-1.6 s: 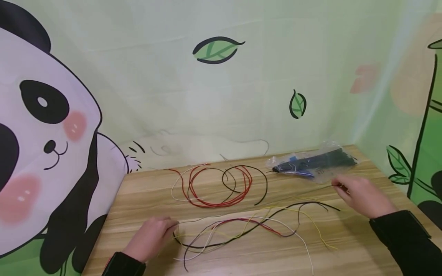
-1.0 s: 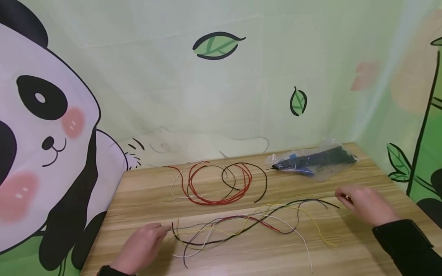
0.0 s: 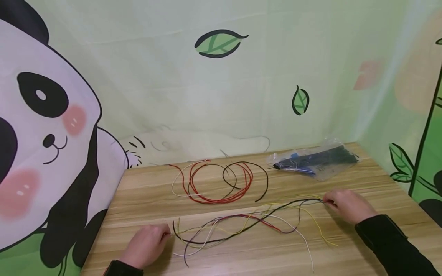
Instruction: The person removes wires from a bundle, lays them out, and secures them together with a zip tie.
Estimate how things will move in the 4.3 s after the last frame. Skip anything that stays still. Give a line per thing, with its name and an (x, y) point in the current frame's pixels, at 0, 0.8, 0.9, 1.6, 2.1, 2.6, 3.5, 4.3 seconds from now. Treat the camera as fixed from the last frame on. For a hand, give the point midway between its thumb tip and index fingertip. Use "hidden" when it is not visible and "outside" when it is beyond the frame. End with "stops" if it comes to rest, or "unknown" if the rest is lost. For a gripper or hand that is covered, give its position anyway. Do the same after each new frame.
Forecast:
left hand: (172, 229) (174, 240) (174, 241) (177, 239) (175, 242) (175, 239) (171, 233) (202, 201)
right hand: (314, 199) (311, 204) (311, 204) (312, 200) (311, 200) (311, 199) (307, 194) (247, 190)

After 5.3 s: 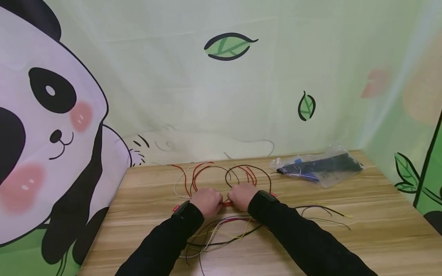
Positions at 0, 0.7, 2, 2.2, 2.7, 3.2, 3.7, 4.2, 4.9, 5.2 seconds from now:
red wire: (225, 202) (223, 201) (233, 192) (237, 190) (242, 183) (248, 195) (247, 221) (245, 224) (247, 227) (248, 227)
left hand: (217, 200) (213, 198) (200, 194) (197, 194) (189, 190) (174, 199) (175, 213) (174, 217) (179, 226) (180, 225)
right hand: (232, 194) (231, 195) (260, 183) (268, 179) (288, 174) (310, 185) (313, 206) (306, 215) (308, 223) (309, 224)

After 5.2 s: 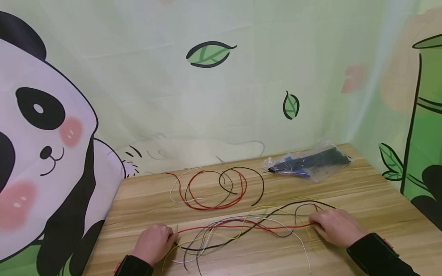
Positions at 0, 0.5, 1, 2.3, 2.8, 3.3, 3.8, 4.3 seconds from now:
red wire: (243, 227) (243, 231) (243, 235) stops
left hand: (176, 231) (179, 232) (177, 230) (206, 203) (210, 203) (210, 204) (209, 205) (203, 201)
right hand: (301, 219) (301, 217) (300, 214) (232, 196) (223, 201) (222, 201) (221, 201) (226, 195)

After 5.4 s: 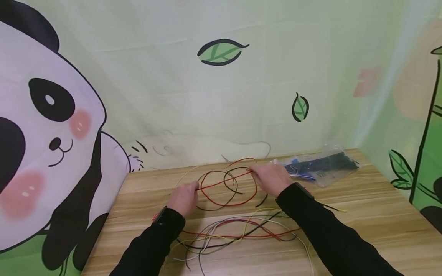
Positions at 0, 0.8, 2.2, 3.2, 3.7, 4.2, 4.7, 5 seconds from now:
long red wire: (226, 180) (239, 175) (253, 208) (251, 234) (251, 234) (253, 234) (249, 235) (249, 235)
left hand: (197, 186) (187, 184) (161, 204) (170, 228) (175, 230) (173, 226) (168, 223) (177, 217)
right hand: (246, 169) (286, 159) (331, 190) (319, 208) (319, 207) (336, 189) (324, 187) (290, 188)

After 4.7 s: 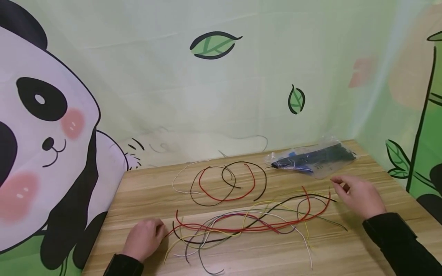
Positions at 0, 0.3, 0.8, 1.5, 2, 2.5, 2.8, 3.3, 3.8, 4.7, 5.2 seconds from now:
thin dark brown wire: (207, 205) (207, 205) (211, 203) (217, 201) (216, 199) (218, 195) (222, 192) (232, 188) (242, 195) (249, 198) (247, 209)
left hand: (167, 220) (175, 213) (214, 199) (213, 198) (212, 196) (212, 195) (210, 194) (209, 189) (204, 199) (187, 211) (187, 218)
right hand: (321, 180) (287, 182) (229, 197) (222, 198) (222, 194) (226, 187) (232, 185) (252, 183) (277, 183) (305, 182) (302, 189)

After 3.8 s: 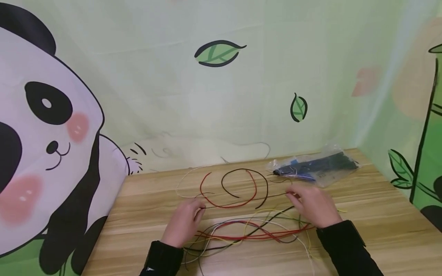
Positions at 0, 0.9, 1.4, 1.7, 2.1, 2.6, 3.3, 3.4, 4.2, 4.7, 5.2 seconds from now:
thin dark brown wire: (244, 202) (250, 205) (249, 216) (248, 222) (250, 225) (250, 232) (250, 234) stops
left hand: (205, 204) (188, 217) (187, 224) (189, 228) (190, 229) (194, 227) (199, 222) (199, 221) stops
right hand: (279, 190) (307, 189) (304, 196) (302, 204) (307, 210) (299, 204) (289, 197) (281, 197) (225, 204) (222, 203) (224, 195)

